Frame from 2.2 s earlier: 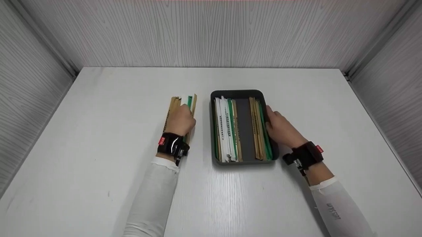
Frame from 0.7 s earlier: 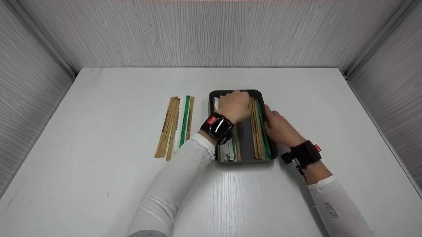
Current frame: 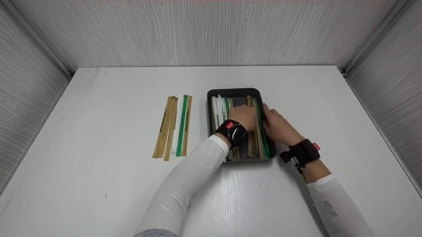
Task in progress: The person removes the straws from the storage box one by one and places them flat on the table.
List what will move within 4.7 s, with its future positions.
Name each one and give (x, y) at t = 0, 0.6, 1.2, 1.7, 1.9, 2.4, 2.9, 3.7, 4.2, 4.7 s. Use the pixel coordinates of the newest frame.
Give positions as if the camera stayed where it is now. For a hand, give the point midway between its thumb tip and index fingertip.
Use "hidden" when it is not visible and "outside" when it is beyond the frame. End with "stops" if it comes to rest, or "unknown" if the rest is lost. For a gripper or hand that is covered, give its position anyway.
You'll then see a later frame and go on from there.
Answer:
brown paper-wrapped straw: (249, 128) (242, 124) (231, 108) (194, 109) (193, 118) (193, 125) stops
left hand: (251, 119) (247, 121) (230, 99) (191, 105) (190, 109) (191, 117) (191, 117) (235, 103) (247, 120) (249, 119)

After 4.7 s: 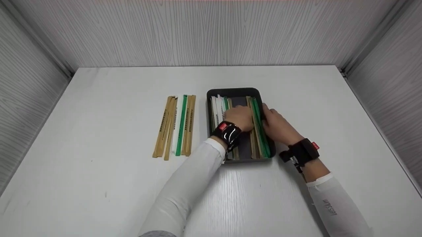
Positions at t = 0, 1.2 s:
brown paper-wrapped straw: (251, 128) (233, 114)
left hand: (248, 119) (233, 106)

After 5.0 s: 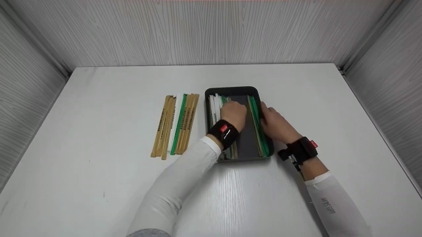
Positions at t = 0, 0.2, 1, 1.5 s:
brown paper-wrapped straw: (233, 128) (233, 129) (234, 127) (235, 120)

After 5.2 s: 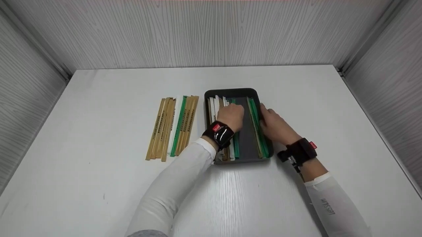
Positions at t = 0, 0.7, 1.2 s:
green wrapped straw: (236, 129) (235, 128) (243, 115)
left hand: (235, 117) (233, 117) (241, 109)

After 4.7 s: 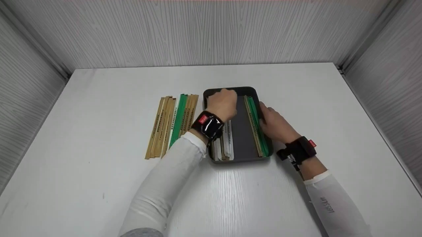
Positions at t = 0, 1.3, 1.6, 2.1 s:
white paper-wrapped straw: (230, 130) (231, 131) (235, 127) (225, 100)
left hand: (227, 106) (231, 117) (234, 116) (225, 86)

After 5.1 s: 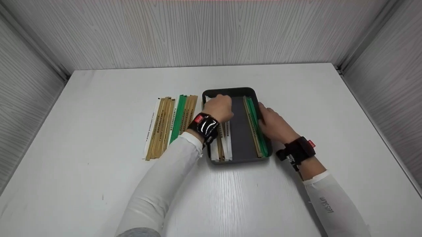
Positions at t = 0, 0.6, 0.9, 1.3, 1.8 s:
white paper-wrapped straw: (228, 130) (229, 130) (230, 130) (230, 128) (234, 116)
left hand: (224, 110) (227, 114) (228, 114) (228, 113) (233, 105)

